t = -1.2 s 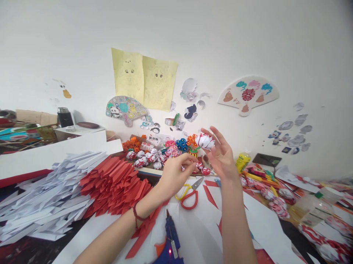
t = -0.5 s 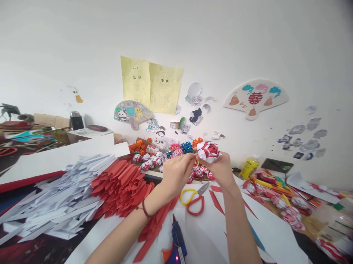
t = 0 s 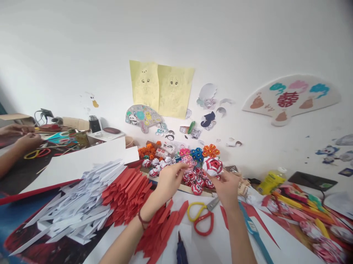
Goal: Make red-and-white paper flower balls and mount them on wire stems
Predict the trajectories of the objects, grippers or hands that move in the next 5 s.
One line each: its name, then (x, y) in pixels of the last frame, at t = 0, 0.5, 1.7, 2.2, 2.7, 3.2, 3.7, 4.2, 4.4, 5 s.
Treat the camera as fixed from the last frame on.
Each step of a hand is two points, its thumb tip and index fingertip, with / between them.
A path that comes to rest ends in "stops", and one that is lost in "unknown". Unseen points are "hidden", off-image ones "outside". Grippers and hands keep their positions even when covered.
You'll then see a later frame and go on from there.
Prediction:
red-and-white paper flower ball on wire stem: (212, 166) (217, 170) (212, 174) (215, 171) (210, 175) (207, 173) (215, 175) (211, 170) (213, 169) (215, 170)
left hand: (183, 170)/(189, 168) (170, 158)/(173, 158) (162, 156)/(166, 156) (177, 166)/(182, 168) (200, 183)/(200, 186) (195, 178)/(192, 185) (197, 177)/(198, 180) (195, 174)/(190, 181) (197, 177)/(198, 176) (197, 176)/(194, 181)
right hand: (207, 172)/(207, 168) (217, 173)/(213, 168) (208, 171)/(216, 177) (203, 173)/(207, 174) (201, 179)/(203, 182) (201, 178)/(200, 176) (202, 176)/(200, 175) (195, 173)/(197, 176) (200, 173)/(198, 176) (195, 173)/(197, 172)

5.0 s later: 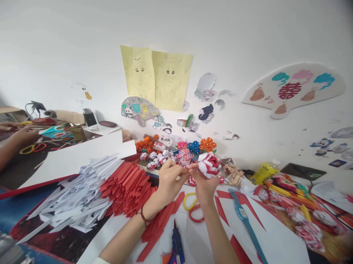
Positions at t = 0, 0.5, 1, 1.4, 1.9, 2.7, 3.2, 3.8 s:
red-and-white paper flower ball on wire stem: (209, 165) (213, 166) (206, 162) (216, 155) (265, 159) (257, 159) (252, 162) (253, 161)
left hand: (191, 171)/(188, 176) (191, 173)/(191, 172) (192, 171)/(189, 177) (204, 177)/(207, 177) (240, 178)/(244, 181) (237, 173)/(240, 175) (233, 177)/(236, 178) (231, 175)/(232, 177)
right hand: (190, 168)/(192, 167) (195, 168)/(192, 173) (195, 169)/(190, 172) (207, 169)/(207, 167) (249, 168)/(247, 167) (243, 168)/(242, 166) (237, 171)/(237, 170) (239, 170)/(236, 168)

